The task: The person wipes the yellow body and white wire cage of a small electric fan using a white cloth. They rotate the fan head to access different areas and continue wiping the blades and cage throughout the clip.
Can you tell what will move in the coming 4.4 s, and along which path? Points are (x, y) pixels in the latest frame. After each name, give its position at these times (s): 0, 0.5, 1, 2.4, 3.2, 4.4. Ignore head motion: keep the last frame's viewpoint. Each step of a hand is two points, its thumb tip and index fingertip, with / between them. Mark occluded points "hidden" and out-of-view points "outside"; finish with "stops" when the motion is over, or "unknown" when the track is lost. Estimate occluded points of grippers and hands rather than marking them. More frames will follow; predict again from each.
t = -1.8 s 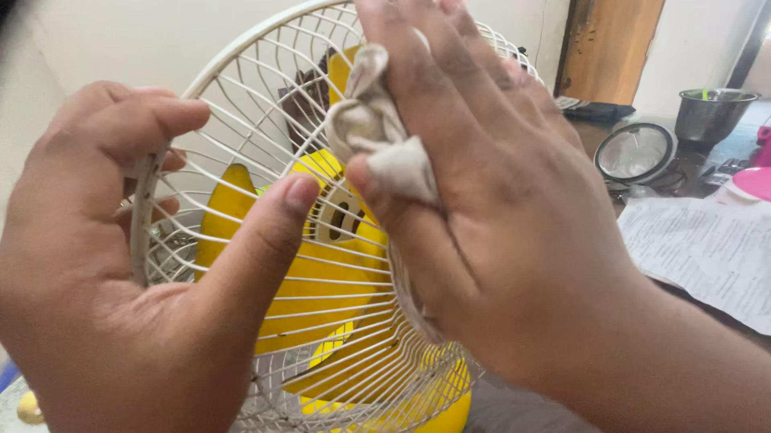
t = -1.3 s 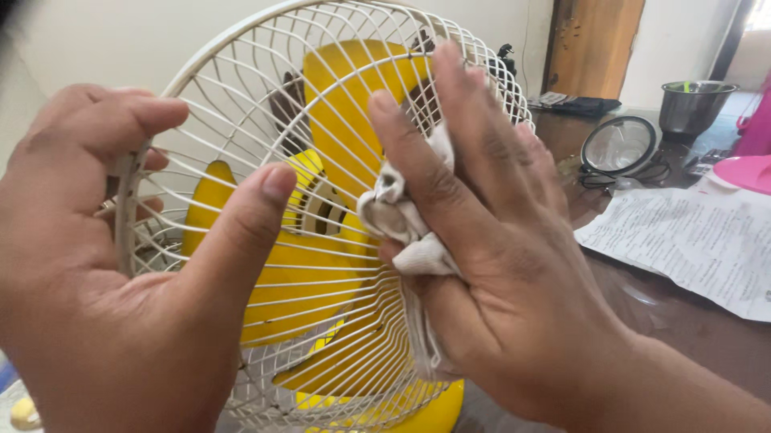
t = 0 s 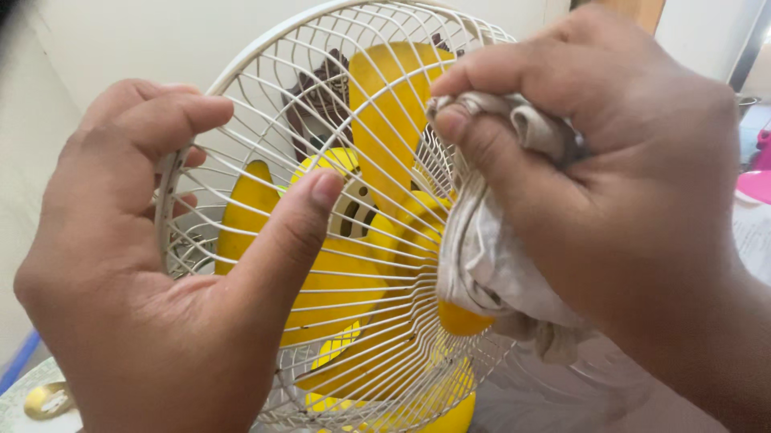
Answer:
white cloth: (496, 235) (500, 232) (510, 283) (477, 235) (484, 238) (514, 290)
left hand: (317, 178)/(223, 127) (320, 177)/(218, 135) (324, 177)/(221, 131) (316, 186)/(211, 127) (317, 192)/(216, 132) (317, 196)/(212, 132)
right hand: (450, 116)/(458, 81) (447, 111)/(463, 82) (464, 180)/(475, 147) (440, 118)/(440, 87) (441, 124)/(444, 93) (480, 197)/(476, 150)

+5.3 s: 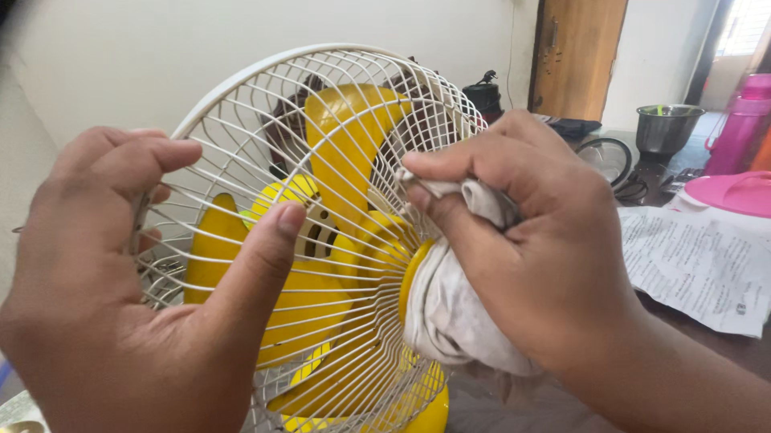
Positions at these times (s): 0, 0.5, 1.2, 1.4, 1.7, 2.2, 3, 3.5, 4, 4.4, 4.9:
yellow table fan with white wire cage: (323, 255) (323, 255) (332, 254) (333, 256) (335, 252) (324, 258) (345, 242) (346, 250) stops
white cloth: (452, 289) (444, 263) (465, 311) (465, 301) (466, 298) (411, 250) (446, 269) (448, 281) stops
left hand: (285, 212)/(186, 169) (290, 206)/(185, 156) (298, 208)/(202, 169) (295, 211)/(204, 168) (300, 212)/(201, 168) (317, 231)/(209, 161) (312, 232)/(215, 187) (306, 234)/(214, 182) (308, 237)/(220, 191) (302, 248)/(218, 199) (297, 255)/(220, 195)
right hand: (419, 202)/(417, 169) (410, 177)/(414, 153) (435, 220)/(434, 197) (435, 216)/(434, 192) (431, 217)/(432, 193) (374, 149)/(372, 117) (422, 275)/(425, 204) (418, 292)/(426, 225) (418, 288)/(426, 224) (423, 290)/(433, 224) (423, 292)/(435, 222)

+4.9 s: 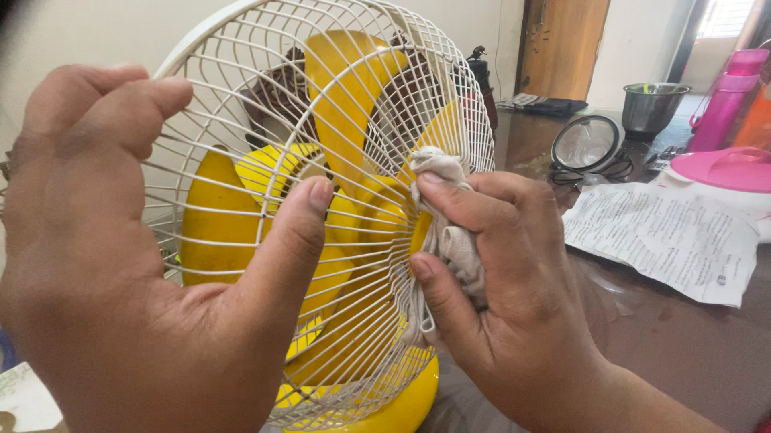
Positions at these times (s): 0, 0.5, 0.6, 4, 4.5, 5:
white cloth: (452, 244) (451, 243) (450, 245) (471, 260) (465, 263) (439, 204)
right hand: (422, 263)/(435, 185) (423, 262)/(436, 184) (423, 262)/(436, 184) (468, 182)/(459, 127) (461, 204)/(461, 143) (429, 124)/(425, 79)

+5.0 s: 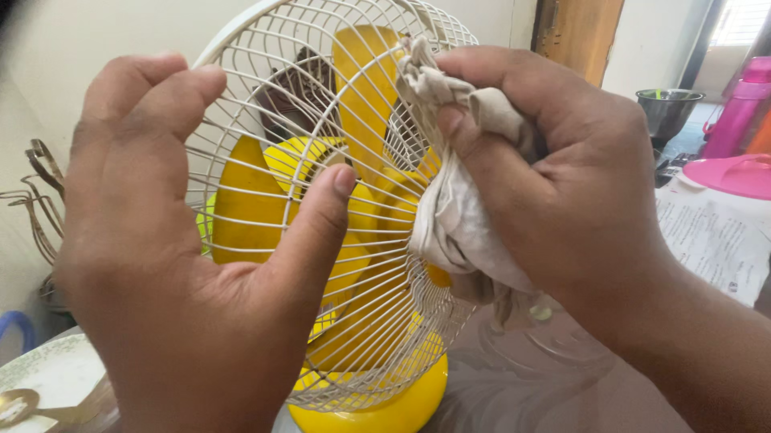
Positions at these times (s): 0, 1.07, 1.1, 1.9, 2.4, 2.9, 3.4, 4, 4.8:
white cloth: (458, 198) (471, 229) (470, 232) (487, 273) (485, 262) (407, 178) (405, 165) (412, 189) (408, 195)
right hand: (453, 120)/(449, 77) (464, 152)/(460, 102) (462, 155)/(459, 104) (485, 219)/(479, 159) (484, 209)/(484, 156) (392, 70)/outside (361, 174)/(355, 47) (370, 190)/(367, 69) (370, 192)/(367, 71)

